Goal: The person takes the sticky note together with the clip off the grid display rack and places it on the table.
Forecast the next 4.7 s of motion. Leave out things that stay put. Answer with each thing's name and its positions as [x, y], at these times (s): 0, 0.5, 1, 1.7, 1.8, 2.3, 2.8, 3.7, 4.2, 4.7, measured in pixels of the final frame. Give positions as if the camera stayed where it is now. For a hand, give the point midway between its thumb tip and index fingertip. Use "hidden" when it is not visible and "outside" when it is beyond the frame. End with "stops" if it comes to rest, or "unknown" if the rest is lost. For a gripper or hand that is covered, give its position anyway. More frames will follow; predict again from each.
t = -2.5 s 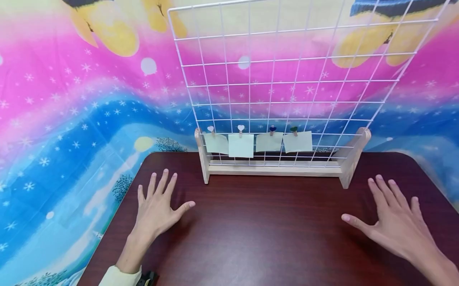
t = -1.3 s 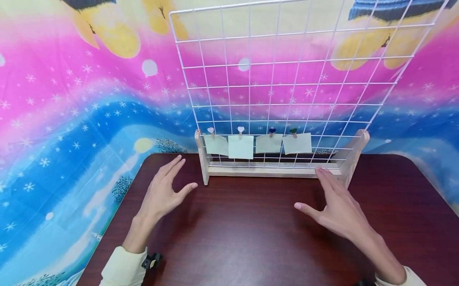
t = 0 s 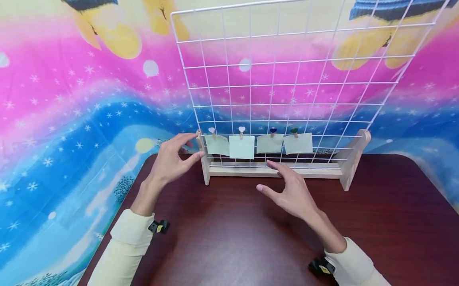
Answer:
pale green sticky note: [217, 145] [217, 145] [217, 145] [217, 145] [217, 145] [217, 145] [217, 145] [216, 147] [216, 146] [222, 165]
left hand: [203, 144] [205, 137] [210, 134] [213, 132] [214, 132] [216, 132] [217, 131] [216, 131] [213, 128] [209, 131]
right hand: [265, 174] [252, 169] [242, 164] [236, 157] [235, 157] [232, 154] [230, 153] [227, 152] [227, 154] [233, 171]

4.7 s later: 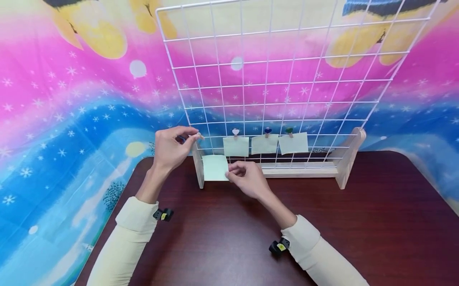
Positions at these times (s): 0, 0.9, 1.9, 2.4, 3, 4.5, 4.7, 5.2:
pale green sticky note: [216, 168] [238, 190] [279, 204] [294, 208] [302, 214] [296, 218] stops
pink heart wooden clip: [199, 136] [199, 164] [192, 198] [196, 209] [197, 218] [192, 225] stops
left hand: [201, 133] [198, 161] [192, 196] [196, 207] [198, 217] [195, 208] [196, 203] [199, 183]
right hand: [228, 174] [251, 196] [292, 210] [307, 213] [314, 217] [310, 211] [307, 207] [295, 193]

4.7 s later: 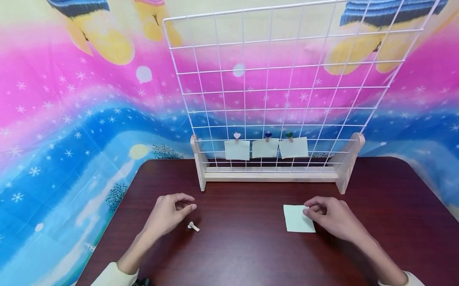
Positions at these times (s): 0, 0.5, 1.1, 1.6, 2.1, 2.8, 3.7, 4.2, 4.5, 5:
left hand: [197, 204] [200, 185] [208, 162] [219, 149] [228, 140] [237, 135] [243, 133] [242, 134] [240, 135] [237, 132]
right hand: [307, 210] [295, 196] [282, 182] [271, 174] [260, 167] [252, 160] [248, 158] [247, 159] [248, 159] [250, 163]

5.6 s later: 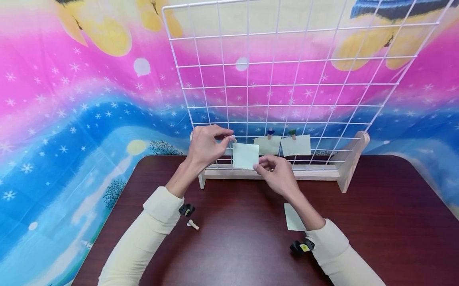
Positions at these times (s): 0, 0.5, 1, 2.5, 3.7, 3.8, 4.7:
pale green sticky note: [245, 156] [259, 164] [277, 176] [325, 205] [332, 218] [332, 219] [331, 223]
white heart wooden clip: [233, 140] [226, 147] [217, 160] [193, 204] [184, 229] stops
left hand: [235, 134] [228, 142] [218, 155] [191, 201] [183, 225] [184, 226] [183, 229]
right hand: [257, 166] [272, 175] [290, 187] [340, 215] [348, 224] stops

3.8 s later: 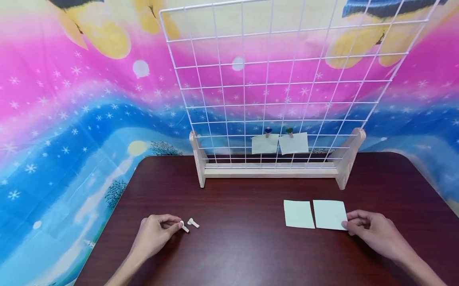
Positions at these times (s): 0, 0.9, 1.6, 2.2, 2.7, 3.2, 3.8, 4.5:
left hand: [184, 224] [183, 227] [180, 220] [186, 212] [194, 201] [205, 189] [219, 176] [234, 158]
right hand: [346, 221] [345, 221] [347, 218] [338, 214] [328, 205] [316, 193] [304, 181] [295, 172]

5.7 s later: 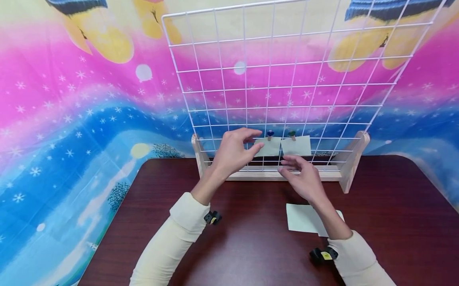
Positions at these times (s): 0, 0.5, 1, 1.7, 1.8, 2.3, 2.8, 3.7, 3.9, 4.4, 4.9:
pale green sticky note: [269, 147] [269, 147] [269, 147] [269, 147] [269, 147] [274, 149] [273, 149] [281, 158] [285, 160] [294, 169] [308, 179]
blue heart wooden clip: [270, 134] [270, 134] [270, 134] [272, 134] [272, 134] [270, 134] [270, 135] [264, 142] [260, 145] [251, 152] [239, 161]
left hand: [265, 139] [278, 133] [274, 134] [279, 132] [279, 132] [277, 133] [275, 130] [264, 136] [261, 139] [251, 147] [239, 155]
right hand: [284, 163] [283, 162] [281, 162] [278, 159] [278, 157] [277, 157] [278, 159] [293, 169] [296, 171] [307, 179] [322, 189]

